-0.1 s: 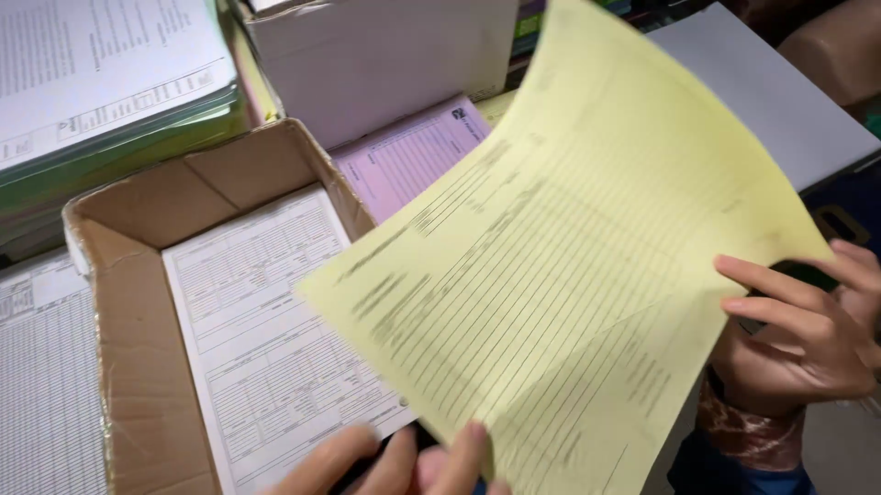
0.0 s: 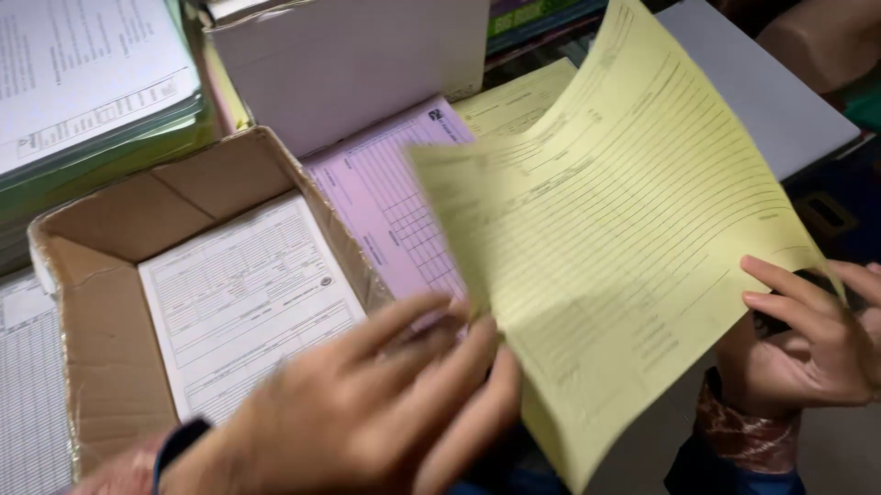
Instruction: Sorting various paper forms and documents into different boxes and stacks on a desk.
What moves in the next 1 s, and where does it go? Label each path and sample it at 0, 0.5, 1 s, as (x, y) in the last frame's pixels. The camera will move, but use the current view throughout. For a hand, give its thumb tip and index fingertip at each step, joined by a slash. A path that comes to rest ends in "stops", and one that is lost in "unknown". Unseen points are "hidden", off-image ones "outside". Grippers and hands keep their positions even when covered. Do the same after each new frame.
yellow paper form: (619, 247) (661, 139) (591, 181)
left hand: (488, 351)/(500, 346) (537, 66)/(585, 67) (509, 86)/(542, 68)
right hand: (731, 279)/(753, 304) (663, 254)/(674, 257) (702, 249)/(738, 231)

